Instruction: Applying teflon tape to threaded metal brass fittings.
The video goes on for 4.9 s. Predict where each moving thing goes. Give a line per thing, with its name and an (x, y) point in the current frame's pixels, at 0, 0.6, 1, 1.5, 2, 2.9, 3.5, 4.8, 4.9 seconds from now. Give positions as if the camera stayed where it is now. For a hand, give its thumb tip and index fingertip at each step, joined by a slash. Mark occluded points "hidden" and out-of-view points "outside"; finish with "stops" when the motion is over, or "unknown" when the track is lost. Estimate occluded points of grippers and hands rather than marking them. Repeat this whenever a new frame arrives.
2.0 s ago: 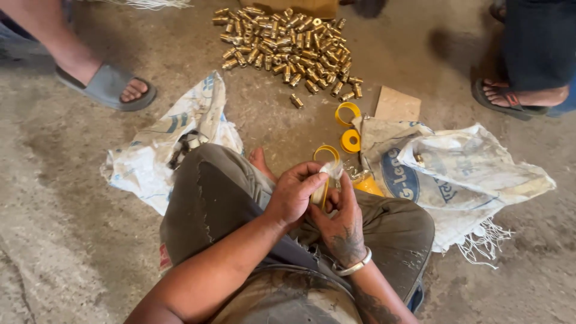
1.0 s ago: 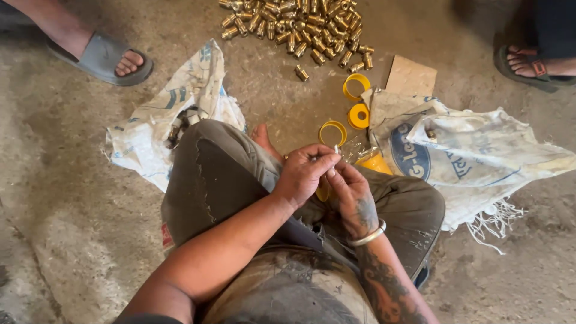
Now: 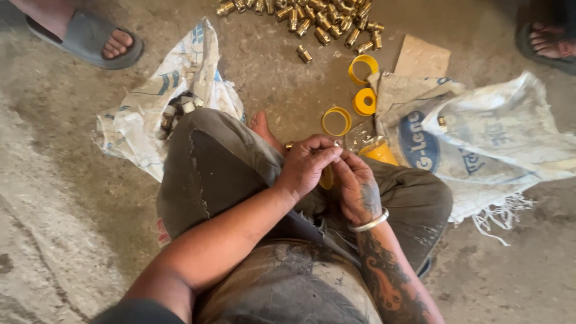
yellow teflon tape spool: (327, 177) (352, 149) (349, 145) (355, 135) (361, 145) (348, 159) (370, 180) (365, 129) (346, 182)
threaded brass fitting: (289, 146) (310, 148) (324, 149) (343, 150) (341, 181) (331, 123) (348, 138) (378, 183) (368, 151)
left hand: (335, 151)/(338, 151) (309, 123)/(308, 124) (297, 149)/(297, 150) (335, 163)/(347, 130) (332, 199)/(355, 168) (333, 138)/(330, 107) (335, 144)/(344, 129) (372, 165)/(363, 164) (362, 134)/(352, 134)
right hand: (335, 161)/(329, 154) (360, 144)/(355, 142) (356, 145)/(350, 143) (359, 148)/(354, 145) (360, 182)/(356, 170) (335, 179)/(367, 134) (393, 183)/(393, 145) (353, 166)/(382, 122) (338, 196)/(365, 150)

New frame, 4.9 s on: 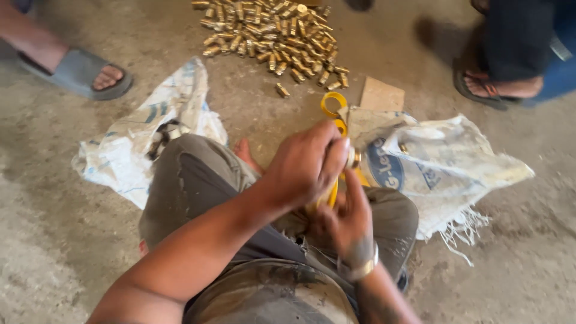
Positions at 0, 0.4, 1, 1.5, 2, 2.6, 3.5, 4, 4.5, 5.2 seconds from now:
yellow teflon tape spool: (329, 193) (394, 115) (412, 151) (347, 222) (311, 217) (311, 211) (374, 199) (342, 230) (313, 226) (384, 195)
threaded brass fitting: (349, 157) (345, 166) (327, 161) (316, 151) (336, 163) (337, 166) (334, 169) (340, 164) (336, 162) (333, 175)
left hand: (344, 144)/(336, 145) (346, 158)/(340, 153) (329, 147)/(324, 145) (316, 137)/(310, 136) (336, 148)/(330, 149) (337, 151)/(332, 150) (336, 155)/(331, 155) (340, 148)/(335, 148) (335, 151)/(329, 149) (333, 164)/(329, 162)
right hand: (323, 206)/(344, 167) (382, 137)/(400, 93) (410, 158)/(417, 129) (354, 247)/(365, 183) (312, 238)/(321, 196) (316, 225)/(317, 196) (379, 224)/(382, 164) (339, 257)/(357, 194) (320, 249)/(329, 194) (394, 211)/(400, 157)

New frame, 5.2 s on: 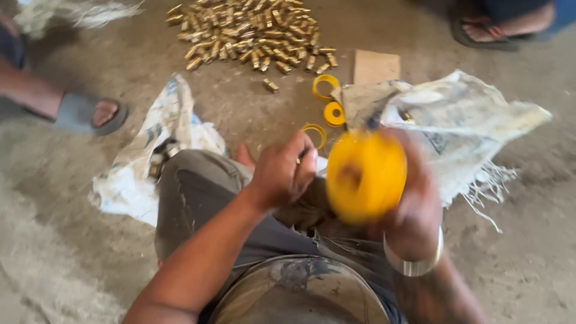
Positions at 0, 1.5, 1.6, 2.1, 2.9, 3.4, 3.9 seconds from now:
yellow teflon tape spool: (365, 176) hidden (309, 204) (307, 180) (323, 169) (324, 174) (297, 172)
threaded brass fitting: (314, 165) (287, 188) (279, 174) (268, 134) (306, 150) (303, 153) (282, 146)
left hand: (312, 153)/(308, 151) (294, 195)/(292, 187) (288, 183)/(279, 166) (273, 141)/(274, 135) (310, 161)/(299, 142) (308, 164)/(302, 150) (291, 163)/(284, 140)
right hand: (375, 192)/(378, 132) (311, 204)/(308, 194) (307, 200)/(304, 190) (302, 179)/(297, 162) (324, 163)/(319, 150) (323, 161)/(317, 150) (295, 162)/(293, 152)

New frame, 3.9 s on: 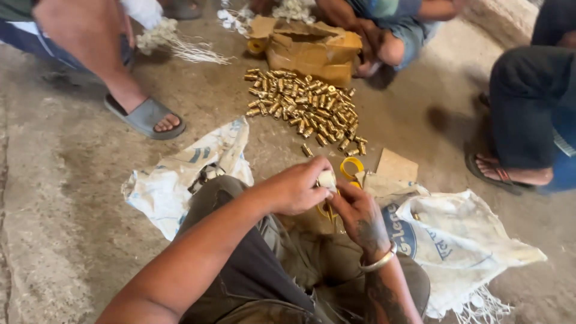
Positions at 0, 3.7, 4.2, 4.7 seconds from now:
threaded brass fitting: (325, 180) hidden hidden (328, 212)

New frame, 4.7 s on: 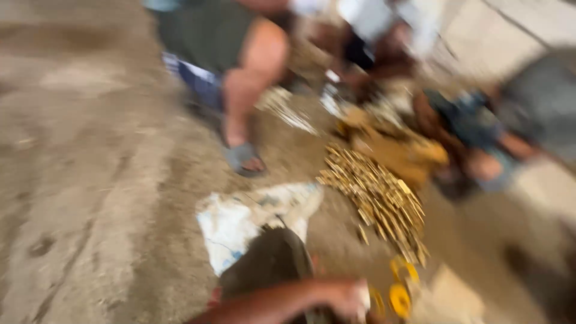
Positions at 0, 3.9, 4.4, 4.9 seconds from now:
threaded brass fitting: (363, 234) hidden (349, 243) (356, 300)
left hand: (361, 286)/(361, 255) (345, 229)/(346, 227) (348, 253)/(349, 248) (349, 301)/(354, 296)

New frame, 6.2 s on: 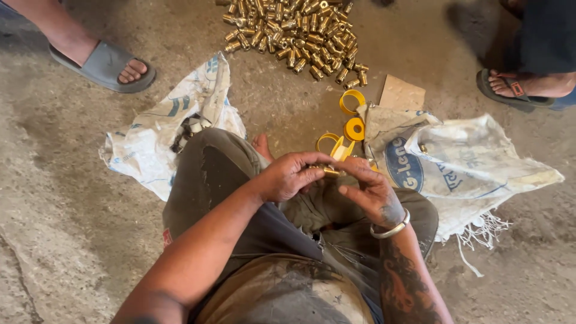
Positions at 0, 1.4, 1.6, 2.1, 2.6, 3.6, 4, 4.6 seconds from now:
yellow teflon tape spool: (341, 151) (372, 132) (379, 121) (326, 202) (346, 136) (434, 157) (350, 224) (359, 226)
threaded brass fitting: (328, 170) (349, 162) (354, 173) (337, 129) (351, 167) (357, 160) (365, 152) (356, 158)
left hand: (322, 175)/(335, 166) (344, 156)/(355, 163) (355, 163)/(358, 174) (337, 114)/(328, 114) (348, 146)/(342, 149) (359, 145)/(349, 146) (366, 137)/(357, 141) (359, 143)/(349, 146)
right hand: (340, 190)/(334, 166) (365, 165)/(399, 104) (364, 143)/(411, 97) (332, 225)/(352, 169) (341, 174)/(340, 154) (455, 180)/(456, 126) (348, 243)/(369, 187) (359, 255)/(382, 194)

